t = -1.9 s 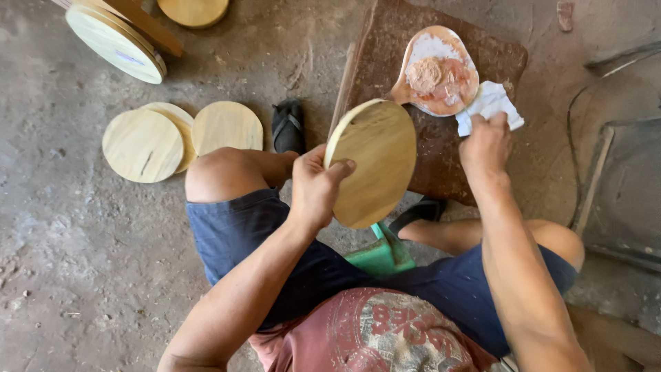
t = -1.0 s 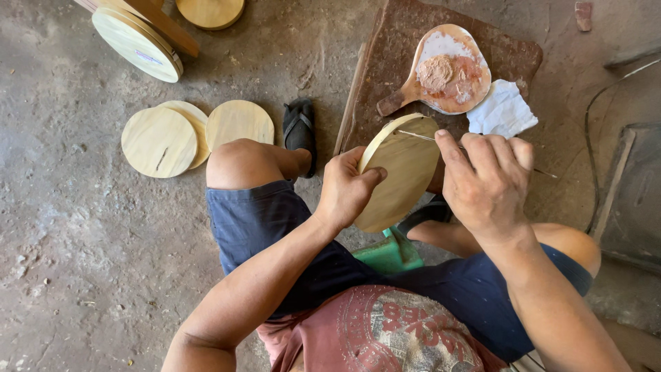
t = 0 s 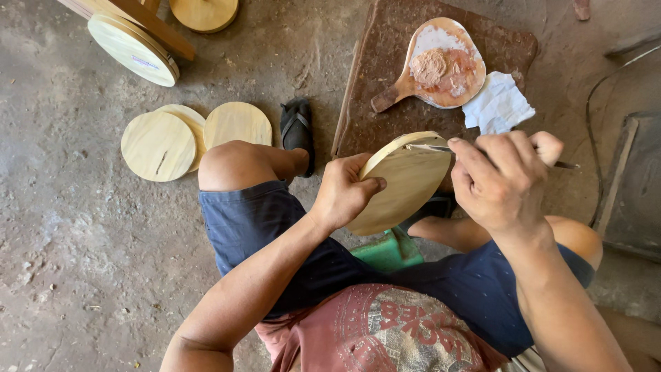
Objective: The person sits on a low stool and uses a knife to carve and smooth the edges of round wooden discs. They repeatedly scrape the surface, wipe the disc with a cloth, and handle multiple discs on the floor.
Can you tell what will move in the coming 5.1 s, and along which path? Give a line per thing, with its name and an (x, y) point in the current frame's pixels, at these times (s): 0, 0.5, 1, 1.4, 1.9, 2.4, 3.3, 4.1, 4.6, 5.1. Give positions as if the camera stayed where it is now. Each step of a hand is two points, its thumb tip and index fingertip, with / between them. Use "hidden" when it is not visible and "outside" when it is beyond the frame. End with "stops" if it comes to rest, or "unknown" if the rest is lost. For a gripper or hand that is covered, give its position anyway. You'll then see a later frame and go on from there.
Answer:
round wooden disc: (400, 183) (401, 185) (404, 194) (405, 194) (406, 191) (378, 155) (375, 151) (390, 174) (391, 175) (394, 169)
knife with dark handle: (487, 156) (476, 166) (467, 170) (462, 165) (460, 174) (490, 124) (464, 109) (426, 146) (437, 150) (441, 145)
left hand: (382, 182)/(383, 169) (383, 185)/(384, 172) (383, 182)/(390, 167) (385, 184)/(393, 169) (385, 183)/(391, 170) (357, 152)/(357, 147) (353, 149)/(355, 141) (366, 162)/(372, 153) stops
right hand: (464, 156)/(455, 148) (462, 165)/(459, 155) (460, 171)/(455, 157) (452, 174)/(439, 155) (450, 183)/(437, 159) (486, 115)/(485, 104) (458, 104)/(455, 93) (422, 152)/(412, 136) (427, 156)/(417, 141) (437, 148)/(429, 133)

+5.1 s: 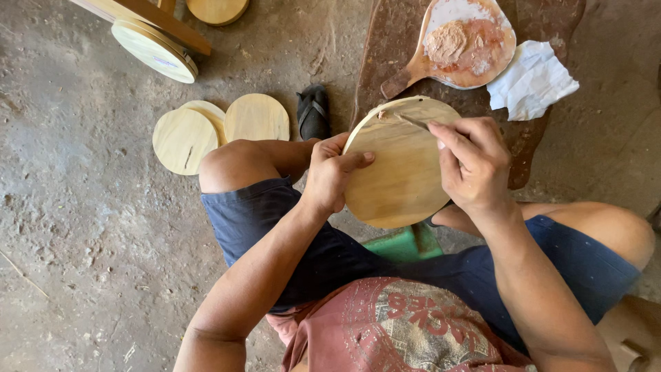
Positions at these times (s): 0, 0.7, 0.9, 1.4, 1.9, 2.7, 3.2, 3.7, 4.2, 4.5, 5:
round wooden disc: (401, 162) (399, 162) (401, 164) (400, 160) (409, 153) (379, 140) (378, 137) (395, 162) (392, 165) (391, 164) (395, 169)
knife with dark handle: (447, 135) (440, 137) (433, 136) (453, 134) (413, 150) (491, 85) (477, 78) (450, 124) (430, 127) (434, 128) (452, 124)
left hand: (368, 155)/(375, 143) (367, 157)/(372, 143) (371, 159)/(376, 147) (368, 158)/(371, 146) (373, 157)/(375, 142) (349, 144)/(350, 136) (348, 143)/(350, 134) (362, 153)/(369, 142) (364, 157)/(370, 145) stops
right hand: (444, 138)/(433, 124) (438, 144)/(424, 127) (429, 143)/(415, 126) (443, 136)/(429, 120) (406, 159)/(402, 134) (492, 95)/(484, 79) (474, 83)/(466, 73) (448, 126)/(441, 115) (422, 134)/(409, 121) (433, 136)/(416, 122) (435, 126)/(421, 112)

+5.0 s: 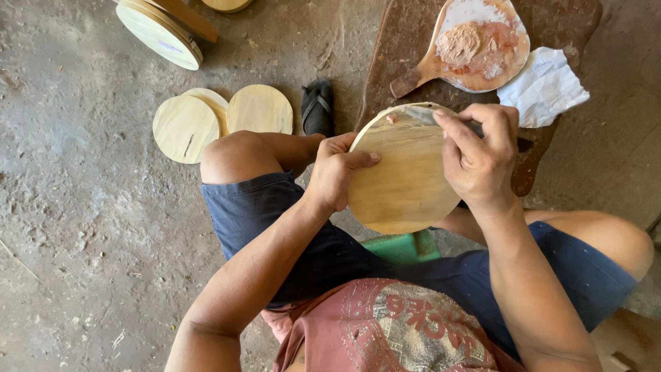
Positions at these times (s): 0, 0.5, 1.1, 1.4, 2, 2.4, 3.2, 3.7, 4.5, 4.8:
round wooden disc: (405, 168) (406, 166) (408, 159) (407, 159) (411, 158) (411, 156) (403, 154) (407, 155) (405, 149) (396, 144)
knife with dark handle: (467, 126) (440, 137) (479, 133) (477, 132) (486, 125) (467, 145) (487, 132) (467, 139) (432, 142) (424, 159)
left hand: (375, 156)/(383, 144) (376, 156)/(384, 143) (375, 158)/(379, 146) (375, 160)/(381, 148) (376, 160)/(379, 145) (375, 156)/(378, 143) (369, 156)/(373, 142) (373, 159)/(376, 145) (379, 165)/(380, 149) (367, 158)/(367, 148)
right hand: (449, 127)/(436, 112) (431, 143)/(415, 126) (473, 140)/(465, 120) (471, 141)/(462, 120) (483, 135)/(480, 108) (465, 143)/(463, 120) (472, 135)/(468, 109) (455, 141)/(450, 119) (426, 142)/(431, 115) (414, 165)/(410, 139)

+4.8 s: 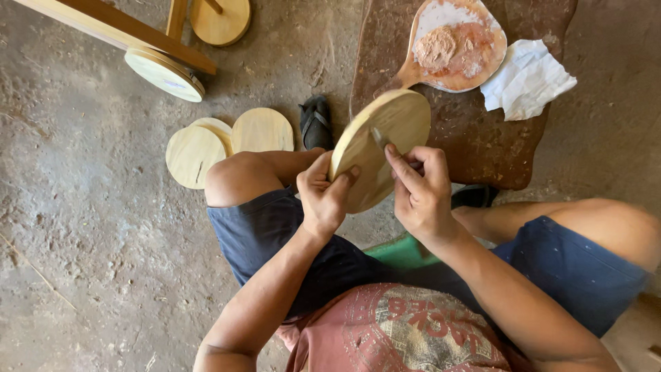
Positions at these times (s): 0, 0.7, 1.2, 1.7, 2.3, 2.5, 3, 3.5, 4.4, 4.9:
round wooden disc: (380, 151) (391, 142) (398, 143) (400, 141) (400, 162) (401, 164) (401, 166) (396, 164) (395, 161) (391, 168)
knife with dark handle: (406, 162) (473, 148) (513, 142) (494, 156) (486, 124) (476, 123) (478, 124) (461, 129) (447, 139) (488, 110)
left hand: (353, 168)/(353, 157) (363, 168)/(360, 150) (373, 171)/(371, 149) (373, 172)/(373, 149) (358, 168)/(361, 152) (361, 170)/(365, 155) (362, 173)/(366, 162) (358, 170)/(362, 155) (358, 167)/(362, 151) (359, 162)/(361, 154)
right hand: (399, 169)/(388, 145) (456, 140)/(462, 136) (480, 136)/(482, 117) (457, 148)/(460, 128) (473, 128)/(466, 119) (468, 133)/(458, 119) (462, 129)/(451, 111) (455, 133)/(443, 114) (443, 140)/(433, 125) (488, 99)/(488, 84)

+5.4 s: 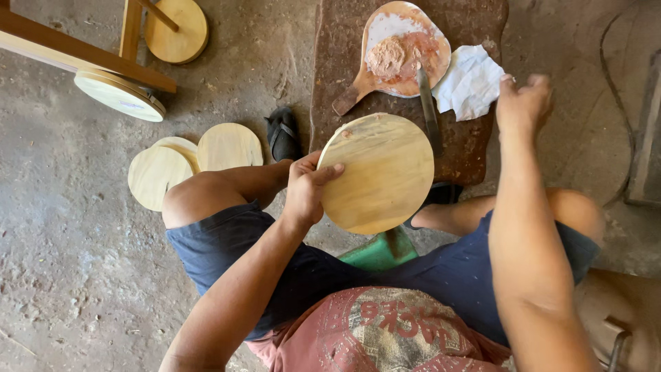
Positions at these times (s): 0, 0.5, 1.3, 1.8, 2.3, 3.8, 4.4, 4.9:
round wooden disc: (376, 174) (376, 162) (375, 159) (375, 159) (375, 159) (375, 159) (375, 159) (383, 159)
white cloth: (469, 82) (524, 63) (381, 195) (389, 207) (366, 196) (457, 110) (451, 113) (451, 113)
small white and blue cloth scrap: hidden hidden hidden hidden hidden (351, 153) (370, 158) (389, 127)
left hand: (340, 166)/(344, 157) (349, 152)/(341, 135) (378, 164)/(373, 156) (379, 174)/(374, 170) (366, 166)/(365, 172) (347, 151)/(340, 144) (353, 155)/(351, 148) (354, 166)/(353, 166)
right hand: (505, 80)/(526, 78) (541, 70)/(546, 74) (389, 163)/(391, 155) (387, 170)/(387, 166) (372, 176)/(377, 175) (486, 95)/(505, 86) (374, 156)/(377, 152) (393, 128)/(396, 123)

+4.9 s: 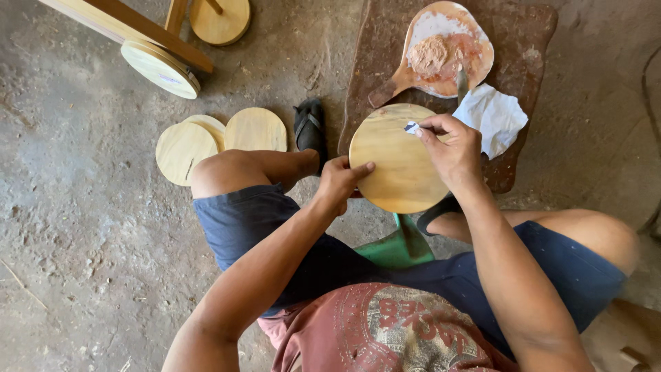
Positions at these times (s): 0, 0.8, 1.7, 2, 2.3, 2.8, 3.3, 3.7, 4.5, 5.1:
round wooden disc: (403, 158) (412, 162) (416, 168) (416, 171) (416, 163) (401, 159) (397, 159) (397, 158) (401, 163) (380, 159)
white cloth: (492, 119) (492, 119) (492, 119) (492, 119) (492, 119) (492, 119) (492, 119) (492, 119) (492, 119) (474, 126)
small white and blue cloth scrap: (413, 128) (411, 124) (421, 117) (423, 132) (418, 119) (378, 115) (374, 122) (375, 124) (368, 142) (352, 121)
left hand: (372, 163)/(370, 163) (381, 179)/(378, 168) (384, 183)/(382, 174) (385, 187)/(377, 183) (374, 180)/(371, 173) (359, 137)/(344, 116) (363, 130)/(361, 115) (366, 128)/(362, 114) (370, 150)/(364, 127) (358, 147)/(352, 141)
right hand: (417, 130)/(420, 124) (415, 124)/(424, 121) (416, 131)/(414, 122) (420, 127)/(423, 118) (461, 129)/(503, 78) (422, 142)/(443, 139) (415, 148)/(435, 141) (412, 151)/(434, 144) (414, 158)/(439, 143) (499, 121)/(514, 127)

